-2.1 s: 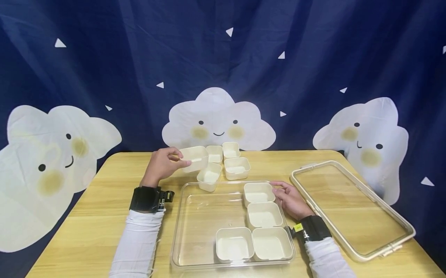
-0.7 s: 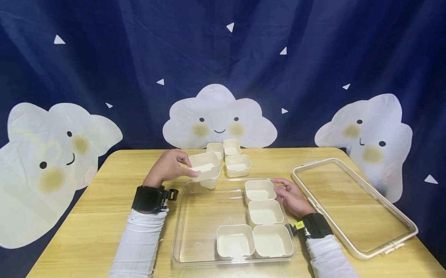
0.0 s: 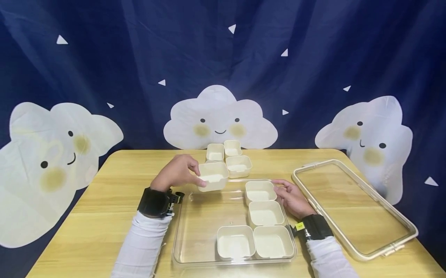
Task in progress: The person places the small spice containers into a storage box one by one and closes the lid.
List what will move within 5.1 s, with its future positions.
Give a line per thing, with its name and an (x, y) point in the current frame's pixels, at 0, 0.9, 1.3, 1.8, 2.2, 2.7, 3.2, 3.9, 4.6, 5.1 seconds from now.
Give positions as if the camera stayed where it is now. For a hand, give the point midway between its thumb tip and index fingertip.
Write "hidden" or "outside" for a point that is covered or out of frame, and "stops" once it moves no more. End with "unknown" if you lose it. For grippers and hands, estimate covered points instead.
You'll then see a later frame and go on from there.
small cream spice container: (213, 176) (218, 183) (222, 186) (225, 191) (228, 194) (231, 199) (231, 205) (231, 210) (233, 210) (233, 213)
left hand: (199, 183) (203, 193) (206, 197) (210, 200) (214, 203) (216, 207) (217, 210) (216, 215) stops

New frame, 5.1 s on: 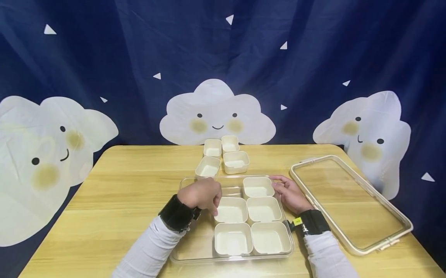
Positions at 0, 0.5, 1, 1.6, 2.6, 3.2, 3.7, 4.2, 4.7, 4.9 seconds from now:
left hand: (212, 214) (213, 214) (216, 213) (221, 206) (213, 183) (202, 168) (198, 167) (195, 172) (193, 170) (192, 169)

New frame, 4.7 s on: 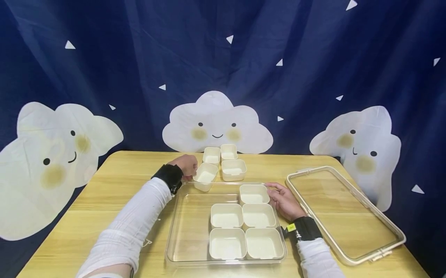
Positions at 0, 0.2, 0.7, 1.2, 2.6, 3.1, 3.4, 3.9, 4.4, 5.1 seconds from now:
small cream spice container: (206, 176) (205, 176) (202, 174) (197, 169) (204, 168) (207, 171) (209, 172) (213, 176) (216, 179) (219, 182)
left hand: (192, 175) (192, 174) (188, 170) (185, 164) (193, 161) (197, 163) (199, 164) (201, 167) (205, 170) (209, 172)

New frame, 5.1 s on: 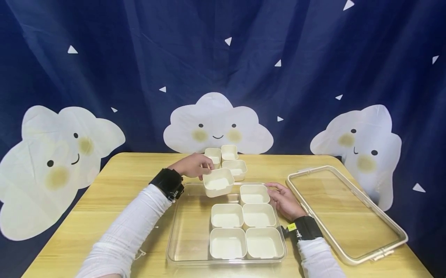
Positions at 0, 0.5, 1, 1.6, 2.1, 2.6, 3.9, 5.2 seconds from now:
small cream spice container: (218, 182) (220, 185) (222, 188) (224, 191) (225, 192) stops
left hand: (209, 173) (212, 175) (215, 178) (217, 181) (219, 183) (220, 184) (218, 186) (200, 166)

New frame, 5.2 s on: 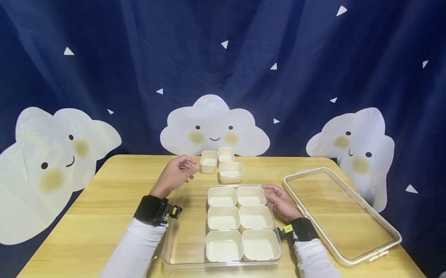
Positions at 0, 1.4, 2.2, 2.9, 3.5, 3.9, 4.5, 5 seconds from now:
left hand: (196, 167) (181, 190) stops
right hand: (262, 191) (262, 190) (264, 170) (241, 165) (243, 170) stops

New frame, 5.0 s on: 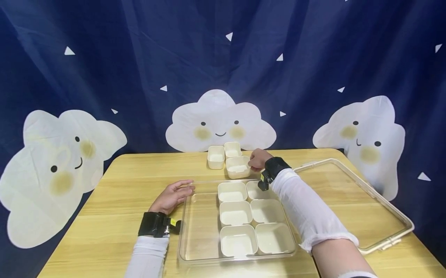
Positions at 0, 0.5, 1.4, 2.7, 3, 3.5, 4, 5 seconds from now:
small cream spice container: (238, 167) (239, 167) (238, 166) (237, 165) (235, 165) (234, 165) (231, 166) (224, 170)
right hand: (250, 166) (251, 165) (250, 162) (249, 161) (247, 161) (245, 161) (243, 162) (236, 165)

